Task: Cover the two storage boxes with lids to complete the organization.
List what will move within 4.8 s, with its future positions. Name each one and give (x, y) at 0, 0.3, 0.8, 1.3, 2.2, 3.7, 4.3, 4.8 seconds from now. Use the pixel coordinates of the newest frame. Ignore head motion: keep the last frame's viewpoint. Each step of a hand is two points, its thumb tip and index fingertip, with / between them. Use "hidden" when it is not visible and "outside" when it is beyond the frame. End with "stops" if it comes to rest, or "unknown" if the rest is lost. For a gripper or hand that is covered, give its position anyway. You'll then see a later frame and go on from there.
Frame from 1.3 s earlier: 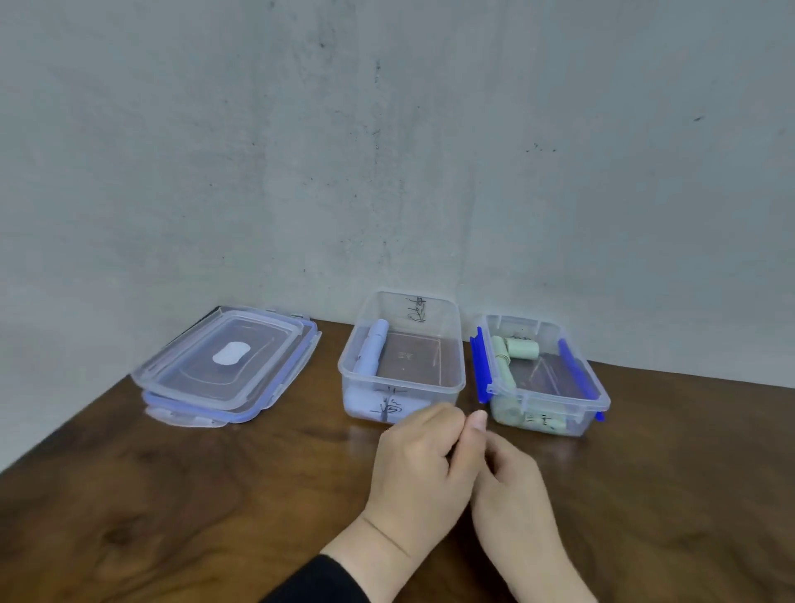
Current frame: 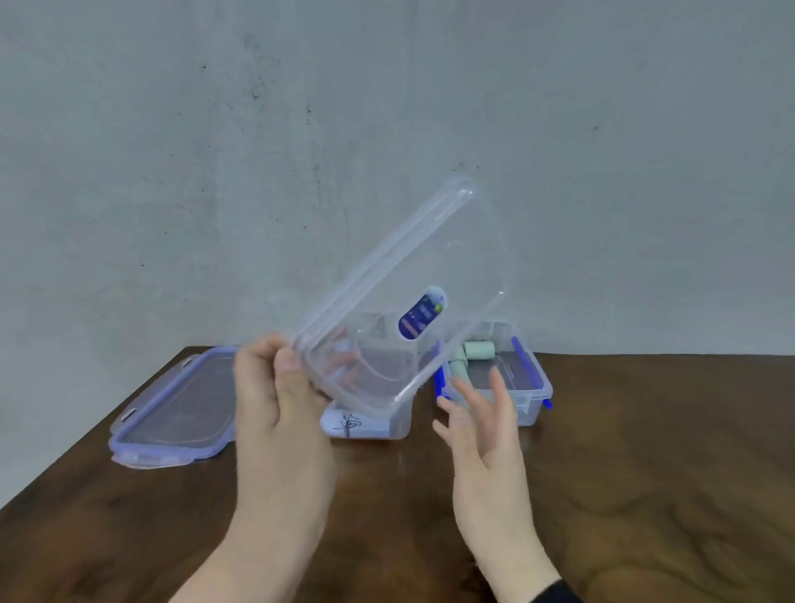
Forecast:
clear plastic lid with blue sticker: (405, 301) (537, 338) (509, 342) (494, 353) (496, 356) (508, 360) stops
clear lid with blue rim and flaps: (181, 404) (181, 404) (181, 404) (181, 404) (181, 404) (181, 404) (181, 404) (201, 396)
left hand: (280, 351)/(304, 348) (476, 368)/(456, 336) (482, 361)/(455, 340) (457, 361)/(457, 354) (463, 366)/(465, 356) (507, 369)/(497, 340) (246, 432)/(230, 415) (217, 424)/(204, 440)
right hand: (458, 407)/(483, 363) (576, 381)/(579, 354) (559, 353)/(546, 337) (536, 351)/(529, 336) (540, 366)/(520, 363) (574, 359)/(575, 344) (455, 438)/(444, 454) (391, 474)/(385, 496)

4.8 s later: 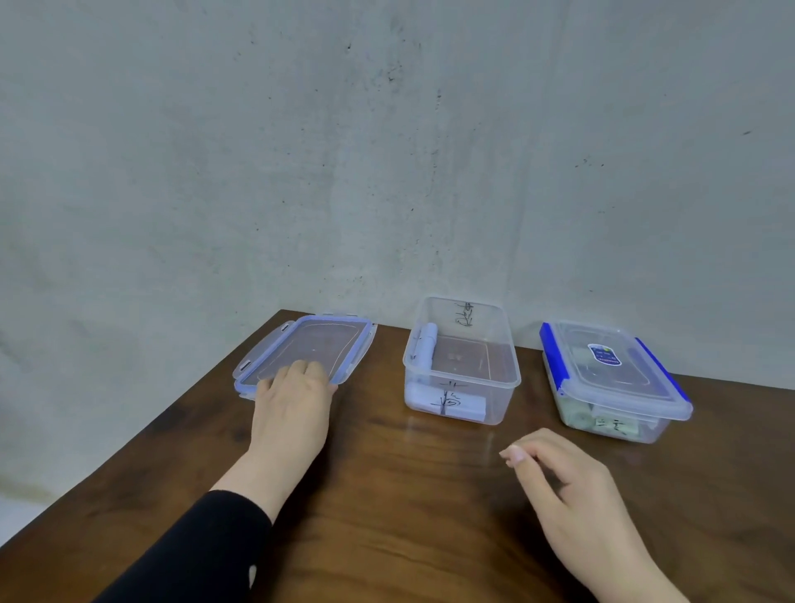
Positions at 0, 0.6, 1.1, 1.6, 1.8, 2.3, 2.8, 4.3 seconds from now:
clear lid with blue rim and flaps: (307, 354) (350, 280) (447, 315) (467, 340) (461, 349) (456, 360) (456, 360) (471, 366)
left hand: (331, 381)/(319, 394) (285, 290)/(314, 288) (367, 315)/(385, 316) (409, 304)/(417, 338) (407, 321)/(394, 352) (404, 333)/(397, 359) (408, 334)/(416, 316) (473, 417)/(460, 370)
right hand: (516, 453)/(505, 472) (497, 390)/(480, 385) (557, 345)/(554, 347) (535, 341)/(533, 340) (529, 348)/(522, 348) (525, 356)/(512, 352) (520, 349)/(503, 344) (449, 303)/(459, 309)

